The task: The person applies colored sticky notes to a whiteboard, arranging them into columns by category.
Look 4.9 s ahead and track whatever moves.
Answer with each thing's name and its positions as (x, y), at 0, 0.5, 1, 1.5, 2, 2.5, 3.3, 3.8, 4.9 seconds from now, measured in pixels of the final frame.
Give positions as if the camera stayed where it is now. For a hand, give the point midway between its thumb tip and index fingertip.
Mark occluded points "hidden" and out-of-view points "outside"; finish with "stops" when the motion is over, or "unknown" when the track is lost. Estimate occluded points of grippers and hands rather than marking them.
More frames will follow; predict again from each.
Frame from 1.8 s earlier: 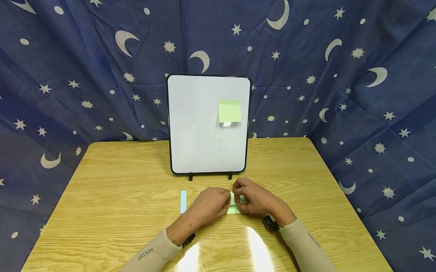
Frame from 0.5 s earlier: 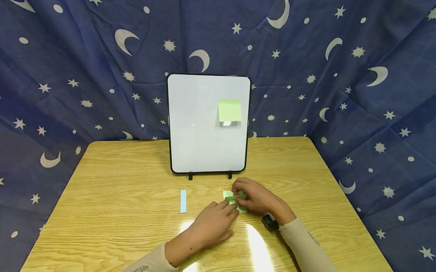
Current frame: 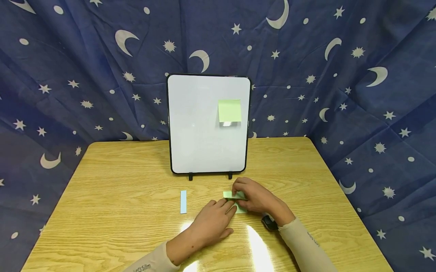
square light green sticky note: (234, 195) (234, 193) (235, 192) (235, 190) (235, 189) (234, 187) (232, 172) (232, 167) (230, 156)
right hand: (235, 198) (238, 196) (237, 193) (236, 191) (236, 188) (236, 186) (238, 174) (236, 169) (236, 159)

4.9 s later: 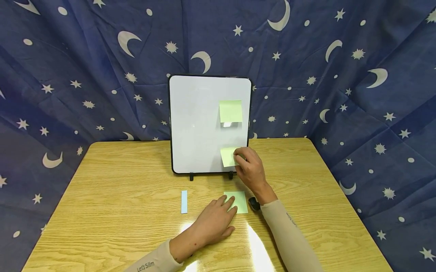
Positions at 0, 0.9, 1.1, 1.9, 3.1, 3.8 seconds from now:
square light green sticky note: (231, 156) (230, 149) (231, 148) stops
right hand: (237, 160) (235, 154) (235, 152) (235, 148) stops

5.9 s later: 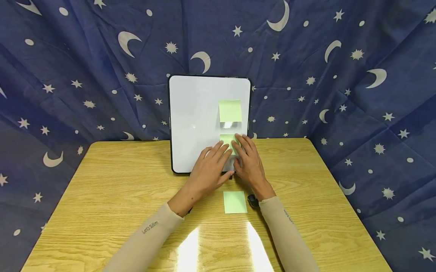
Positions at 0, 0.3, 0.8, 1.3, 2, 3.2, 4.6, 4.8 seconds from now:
left hand: (231, 161) (234, 155) (236, 155) (236, 152) (232, 153) (223, 155) (220, 160) (217, 162)

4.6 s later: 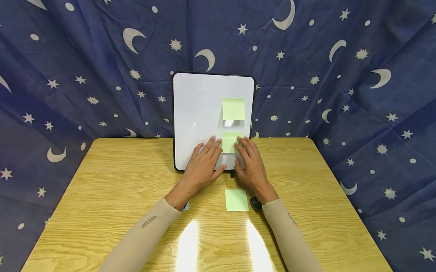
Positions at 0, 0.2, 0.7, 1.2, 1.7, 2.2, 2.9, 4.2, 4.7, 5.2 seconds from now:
left hand: (223, 158) (219, 160) (210, 168) (201, 177) (191, 183) (182, 190) (180, 199) stops
right hand: (235, 151) (235, 153) (230, 160) (221, 167) (213, 174) (202, 182) (191, 191) (184, 203) (184, 198) (185, 199)

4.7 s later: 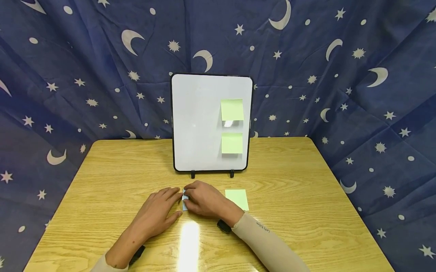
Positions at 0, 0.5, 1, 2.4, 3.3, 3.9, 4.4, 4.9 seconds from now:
narrow light blue sticky note: (185, 199) (185, 197) (185, 196) (186, 192) (185, 190) (185, 188) (185, 182) (186, 171)
left hand: (182, 203) (182, 203) (181, 204) (185, 213) unknown
right hand: (184, 199) (184, 200) (184, 200) (185, 193) (186, 189) (185, 186) (186, 181) (189, 173)

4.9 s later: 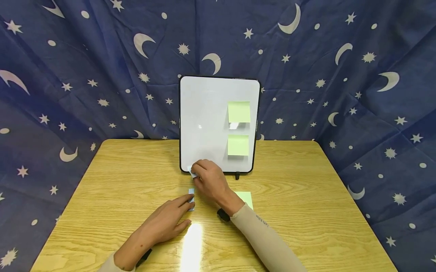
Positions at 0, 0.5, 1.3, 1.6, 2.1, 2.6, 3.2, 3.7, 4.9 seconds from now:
narrow light blue sticky note: (192, 172) (195, 159) (198, 133) (198, 125) (199, 116) (199, 110) (198, 107) stops
right hand: (195, 173) (197, 159) (200, 134) (200, 126) (200, 117) (201, 112) (200, 110) (200, 110) (198, 114)

